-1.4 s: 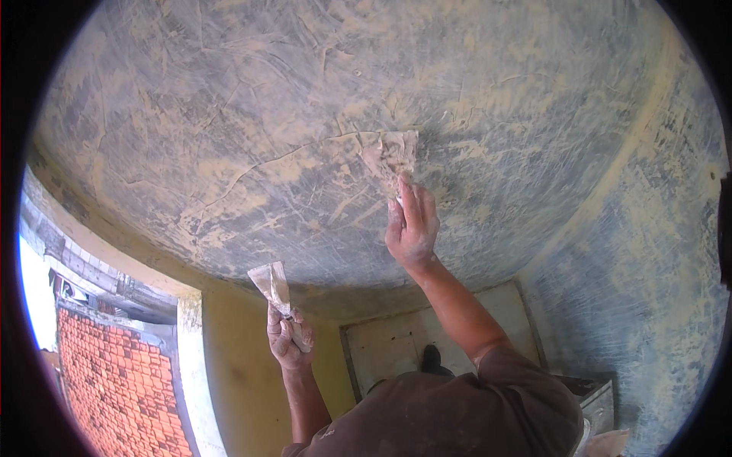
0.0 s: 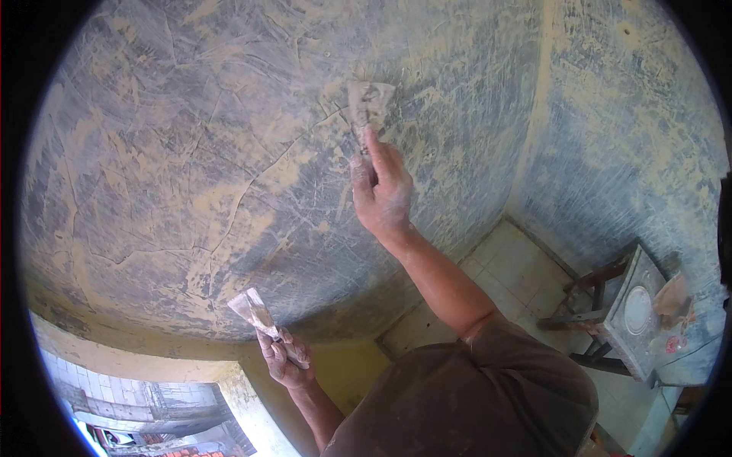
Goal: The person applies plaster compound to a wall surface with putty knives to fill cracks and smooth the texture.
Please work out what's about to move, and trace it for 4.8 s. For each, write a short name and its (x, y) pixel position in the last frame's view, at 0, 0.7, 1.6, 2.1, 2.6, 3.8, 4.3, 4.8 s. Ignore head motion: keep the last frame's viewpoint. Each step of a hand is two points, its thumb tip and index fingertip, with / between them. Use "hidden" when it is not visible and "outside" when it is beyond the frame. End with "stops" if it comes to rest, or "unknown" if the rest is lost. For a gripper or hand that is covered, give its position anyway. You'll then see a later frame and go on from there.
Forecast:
wide putty knife with pale handle: (366, 128) (342, 134) (373, 128) (358, 135) (368, 139) (361, 125) (346, 125) (354, 122)
narrow putty knife: (267, 324) (273, 321) (260, 330) (259, 331) (261, 330) (279, 316) (260, 332) (254, 316)
left hand: (272, 344)/(262, 321) (280, 340)/(268, 317) (270, 352)/(255, 327) (269, 352)/(254, 327) (270, 352)/(256, 328) (286, 338)/(274, 314) (270, 352)/(255, 329) (263, 338)/(250, 314)
right hand: (361, 162)/(372, 125) (327, 180)/(348, 134) (357, 161)/(379, 124) (337, 180)/(354, 141) (351, 184)/(367, 145) (348, 160)/(373, 121) (332, 163)/(356, 123) (337, 154)/(362, 121)

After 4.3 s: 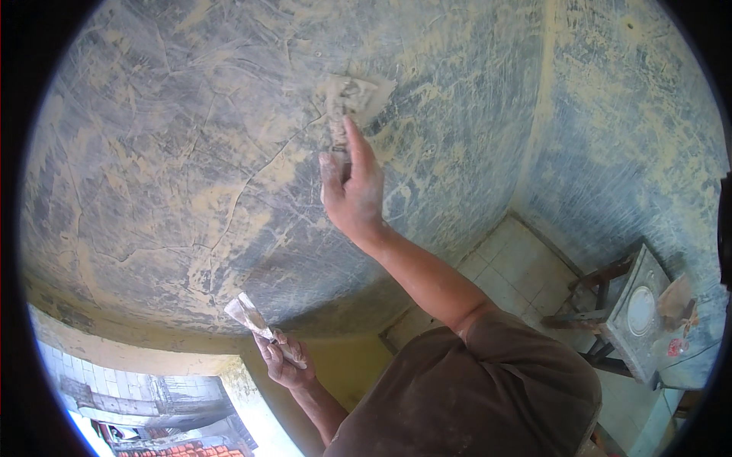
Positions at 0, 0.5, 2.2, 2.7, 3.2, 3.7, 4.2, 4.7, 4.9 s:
wide putty knife with pale handle: (342, 123) (351, 121) (440, 320) (453, 266) (341, 155) (308, 183) (265, 204) (285, 188) (316, 168)
narrow putty knife: (261, 327) (255, 312) (376, 329) (346, 349) (291, 341) (246, 338) (241, 346) (247, 363) (243, 366)
left hand: (271, 347)/(257, 324) (263, 332)/(251, 309) (387, 344)/(377, 328) (360, 365)/(356, 359) (311, 354)/(289, 336) (264, 353)/(241, 335) (264, 362)/(236, 339) (266, 376)/(244, 354) (259, 377)/(239, 359)
right hand: (329, 161)/(352, 121) (333, 152)/(358, 119) (465, 306)/(442, 309) (483, 257)/(455, 257) (333, 200)/(339, 167) (300, 216)/(310, 188) (250, 235)/(261, 208) (279, 216)/(292, 192) (304, 195)/(317, 171)

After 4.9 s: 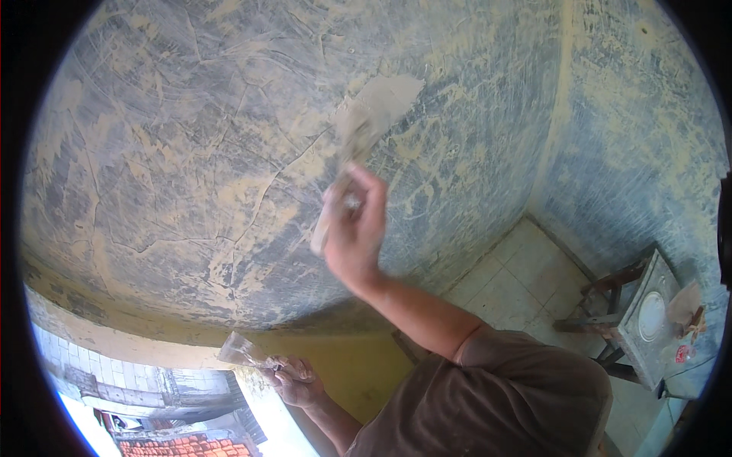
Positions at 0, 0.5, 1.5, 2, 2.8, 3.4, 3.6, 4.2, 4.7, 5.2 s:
wide putty knife with pale handle: (348, 162) (327, 173) (304, 203) (304, 196) (315, 176) (364, 139) (355, 145) (365, 157) (378, 136) (367, 131)
right hand: (334, 190)/(348, 166) (313, 205)/(328, 177) (302, 233)/(312, 207) (295, 223)/(310, 199) (306, 198)/(318, 181) (378, 165)/(379, 137) (372, 174)/(369, 147) (373, 185)/(376, 159) (379, 159)/(392, 140) (363, 154)/(374, 142)

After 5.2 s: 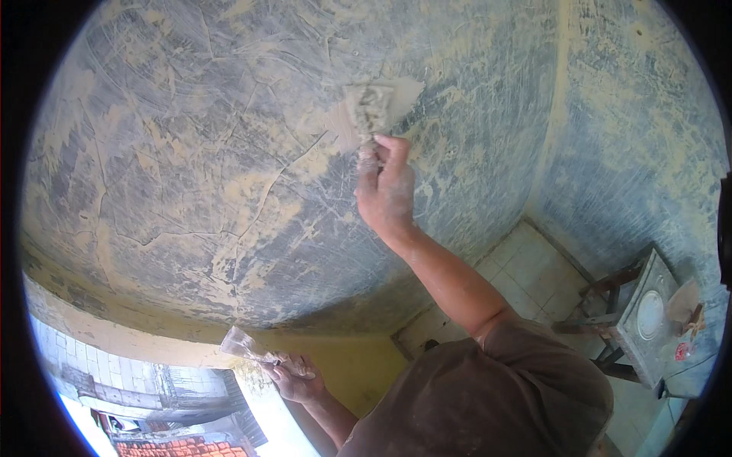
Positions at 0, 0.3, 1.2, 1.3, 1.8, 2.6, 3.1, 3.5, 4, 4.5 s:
wide putty knife with pale handle: (368, 130) (331, 209) (396, 325) (403, 325) (420, 324) (436, 248) (337, 166) (315, 167) (318, 169) (333, 171)
narrow putty knife: (257, 354) (256, 352) (333, 305) (343, 307) (360, 313) (337, 334) (285, 328) (274, 333) (260, 341) (277, 344)
left hand: (277, 368)/(263, 353) (276, 368)/(261, 350) (347, 315)/(344, 300) (360, 319)/(352, 303) (377, 326)/(368, 310) (350, 341)/(349, 332) (304, 339)/(293, 326) (294, 346)/(280, 329) (287, 354)/(269, 338) (299, 358)/(280, 341)
right hand: (365, 152)/(375, 142) (337, 233)/(346, 220) (409, 318)/(381, 321) (417, 317)/(388, 322) (435, 318)/(404, 324) (452, 245)/(430, 245) (326, 199)/(339, 168) (300, 201)/(314, 173) (320, 203)/(333, 174) (336, 199)/(339, 175)

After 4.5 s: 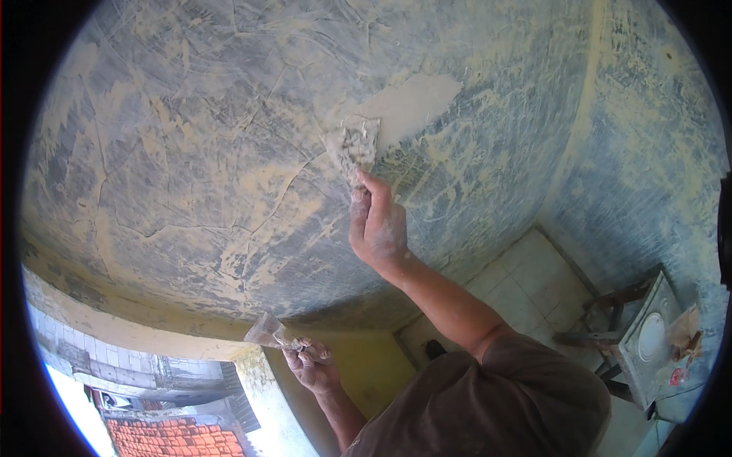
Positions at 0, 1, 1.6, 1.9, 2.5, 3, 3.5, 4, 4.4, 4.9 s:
wide putty knife with pale handle: (358, 167) (370, 173) (360, 161) (325, 227) (341, 210) (327, 244) (410, 305) (418, 333) (447, 345) (484, 294)
narrow putty knife: (282, 340) (269, 346) (269, 347) (271, 346) (267, 348) (276, 347) (329, 310) (370, 313) (401, 345) (399, 335)
left hand: (304, 357)/(286, 338) (292, 362)/(276, 344) (289, 361)/(274, 344) (291, 360)/(276, 342) (289, 364)/(273, 346) (297, 361)/(280, 345) (339, 324)/(339, 313) (390, 328)/(379, 311) (392, 351)/(397, 339) (411, 349)/(414, 343)
right hand: (358, 197)/(364, 172) (358, 202)/(369, 181) (349, 188)/(361, 168) (327, 249)/(334, 228) (336, 240)/(345, 219) (327, 264)/(334, 245) (432, 302)/(404, 301) (436, 328)/(423, 334) (457, 331)/(448, 341) (494, 303)/(476, 301)

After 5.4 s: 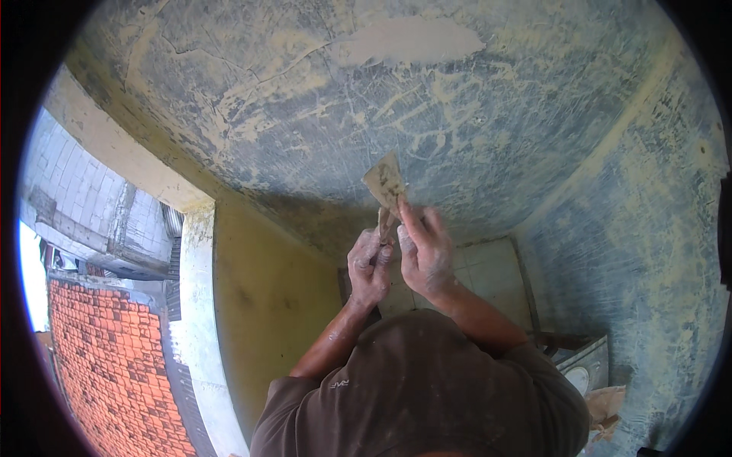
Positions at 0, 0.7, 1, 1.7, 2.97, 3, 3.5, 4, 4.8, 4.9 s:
wide putty knife with pale handle: (392, 199) (433, 235) (406, 230) (468, 223) (441, 232) (439, 225) (426, 206) (401, 207) (425, 251) (425, 253)
narrow putty knife: (383, 228) (374, 190) (370, 188) (368, 202) (393, 220) (395, 219) (364, 211) (362, 219) (364, 235) (362, 242)
left hand: (388, 245)/(388, 235) (369, 211)/(368, 194) (371, 201)/(380, 189) (364, 214)/(370, 186) (382, 223)/(384, 216) (384, 223)/(386, 216) (364, 224)/(365, 219) (364, 228)/(367, 242) (366, 238)/(365, 228) (355, 239)/(360, 229)
right hand: (407, 227)/(406, 196) (446, 251)/(430, 239) (428, 233)/(406, 230) (483, 227)/(460, 222) (449, 233)/(438, 231) (447, 230)/(436, 228) (433, 218)/(420, 204) (410, 223)/(400, 207) (443, 245)/(424, 254) (442, 248)/(423, 255)

